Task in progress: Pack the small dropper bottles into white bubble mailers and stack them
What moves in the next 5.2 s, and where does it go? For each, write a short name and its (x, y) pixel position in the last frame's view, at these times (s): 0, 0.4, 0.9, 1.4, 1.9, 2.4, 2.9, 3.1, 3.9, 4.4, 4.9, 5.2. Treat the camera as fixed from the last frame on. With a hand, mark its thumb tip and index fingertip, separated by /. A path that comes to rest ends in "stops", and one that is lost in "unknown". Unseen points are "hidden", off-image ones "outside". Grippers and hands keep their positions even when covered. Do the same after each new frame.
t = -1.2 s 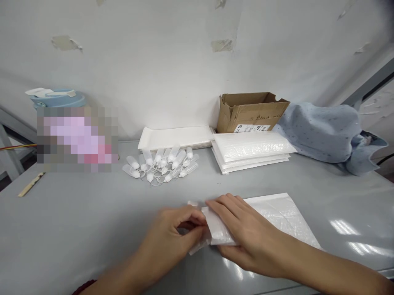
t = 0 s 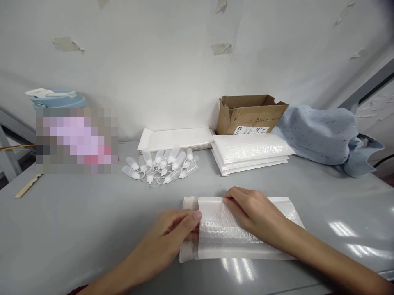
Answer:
white bubble mailer: (245, 229) (246, 227) (246, 228) (246, 227) (251, 223) (256, 223) stops
left hand: (202, 211)/(210, 237) (204, 218)/(212, 222) (208, 239)/(199, 268) (203, 229)/(203, 243) (194, 215)/(195, 219) (198, 214)/(194, 233) (197, 223)/(202, 216) (197, 223)/(204, 209) (206, 250)/(206, 203) (210, 250)/(205, 202) (207, 240)/(207, 199) (206, 241)/(206, 201)
right hand: (228, 197)/(228, 208) (229, 195)/(228, 203) (228, 198)/(228, 210) (228, 196)/(228, 208) (216, 237)/(208, 234) (208, 244)/(199, 210) (208, 240)/(199, 207) (212, 232)/(203, 203) (214, 230)/(204, 205) (213, 229)/(203, 205) (212, 232)/(202, 209) (211, 232)/(202, 208)

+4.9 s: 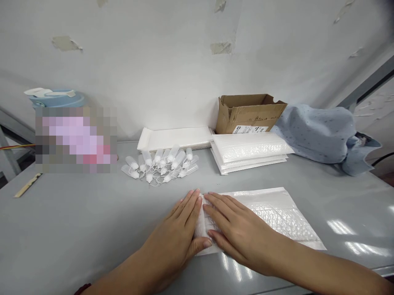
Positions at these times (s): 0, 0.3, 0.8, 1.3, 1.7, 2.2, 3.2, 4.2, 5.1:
white bubble mailer: (257, 220) (257, 220) (257, 220) (257, 220) (257, 220) (254, 214) (264, 181) (259, 139) (256, 139)
left hand: (206, 239)/(206, 198) (205, 239)/(205, 200) (207, 238)/(204, 199) (207, 239)/(203, 200) (206, 238)/(205, 199) (206, 236)/(203, 201) (195, 198)/(201, 201) (229, 136)/(223, 147) (195, 146)/(190, 145)
right hand: (211, 230)/(201, 208) (210, 230)/(202, 207) (210, 231)/(201, 208) (210, 231)/(201, 207) (211, 234)/(201, 207) (242, 231)/(214, 209) (261, 208)/(249, 191) (247, 167)/(240, 147) (249, 162)/(246, 145)

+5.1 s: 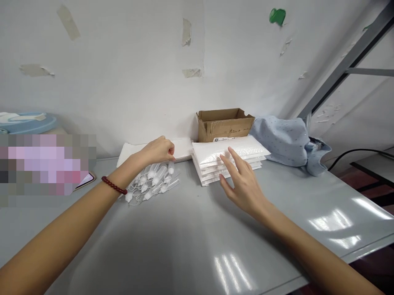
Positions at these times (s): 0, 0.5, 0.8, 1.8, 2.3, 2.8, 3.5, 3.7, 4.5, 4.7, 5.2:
white bubble mailer: (157, 150) (155, 151) (147, 142) (191, 224) (216, 231) (210, 231) (208, 221) (207, 222) (210, 220) (213, 222) (212, 225)
small dropper bottle: hidden hidden hidden hidden hidden hidden (130, 184) (126, 185) (174, 225) hidden hidden
left hand: (176, 160)/(171, 159) (172, 154)/(174, 160) (165, 136)/(165, 143) (148, 210)/(153, 209) (184, 239)/(182, 236) (171, 242)/(165, 251) (133, 185)/(130, 186) (129, 182)/(130, 186) (168, 228)/(167, 243) (172, 244)/(172, 257) (141, 196)/(145, 192)
right hand: (224, 173)/(220, 157) (228, 174)/(221, 159) (229, 172)/(220, 158) (218, 205)/(210, 204) (203, 271)/(179, 217) (206, 249)/(179, 216) (203, 234)/(183, 198) (203, 233)/(184, 199) (202, 233)/(187, 197) (204, 239)/(183, 205) (203, 238)/(183, 205)

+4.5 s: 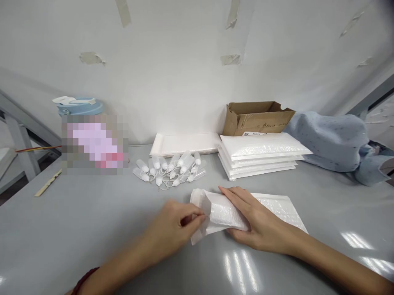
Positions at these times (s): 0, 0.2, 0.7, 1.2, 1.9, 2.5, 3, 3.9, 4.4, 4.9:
small dropper bottle: hidden hidden hidden (173, 172) (186, 192) (206, 213) hidden hidden hidden hidden
small dropper bottle: hidden hidden hidden hidden hidden (177, 174) (177, 174) (177, 174) (177, 173) (187, 190)
left hand: (200, 215)/(198, 229) (202, 231)/(201, 244) (176, 180)/(178, 178) (174, 175)/(175, 165) (173, 185)/(174, 187) (198, 214)/(206, 212) (201, 229)/(205, 242) (202, 218)/(209, 224) (166, 183)/(166, 187) (170, 181)/(169, 186)
right hand: (234, 226)/(218, 188) (235, 232)/(215, 195) (234, 231)/(215, 195) (234, 230)/(216, 195) (234, 224)/(218, 190) (234, 226)/(217, 191) (233, 234)/(213, 198) (234, 236)/(215, 198) (233, 236)/(216, 198) (233, 230)/(216, 194)

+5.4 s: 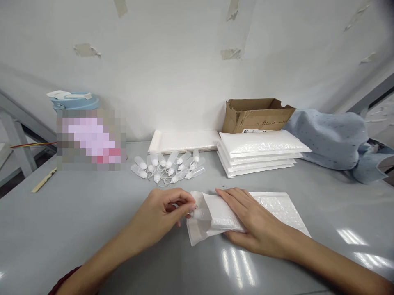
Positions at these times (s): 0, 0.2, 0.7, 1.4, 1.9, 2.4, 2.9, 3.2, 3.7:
white bubble mailer: (248, 215) (248, 214) (250, 217) (249, 219) (249, 220) (249, 220) (250, 221) (254, 222) (260, 223)
left hand: (195, 203)/(195, 210) (198, 209)/(202, 213) (208, 234)/(213, 241) (208, 236)/(213, 246) (206, 234)/(210, 246) (205, 232)/(209, 246) (176, 197)/(181, 206) (191, 203)/(190, 222) (200, 216)/(210, 214)
right hand: (231, 227)/(214, 191) (231, 228)/(213, 192) (230, 234)/(212, 196) (228, 237)/(210, 199) (228, 239)/(210, 200) (223, 244)/(210, 200) (223, 225)/(214, 223) (220, 230)/(212, 222) (216, 239)/(209, 207)

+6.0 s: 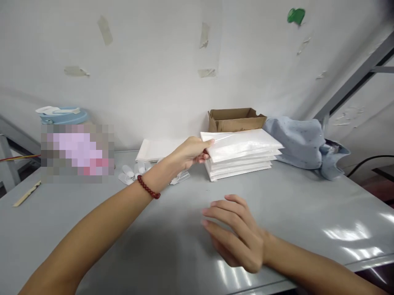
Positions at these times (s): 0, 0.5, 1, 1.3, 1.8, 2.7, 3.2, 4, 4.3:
white bubble mailer: (163, 149) (163, 149) (171, 147) (172, 147) (167, 145) (196, 222) (196, 216) (214, 218) (216, 213)
left hand: (213, 142)/(209, 150) (197, 139)/(195, 148) (171, 157)/(169, 156) (171, 153)/(170, 155) (165, 146)/(168, 152) (197, 250)/(195, 257) (164, 208)/(167, 212) unknown
right hand: (219, 232)/(204, 229) (214, 224)/(202, 220) (206, 224)/(197, 221) (207, 224)/(198, 222) (208, 224)/(198, 224) (206, 269)/(194, 206) (198, 251)/(192, 202) (210, 227)/(194, 203) (213, 222)/(198, 199)

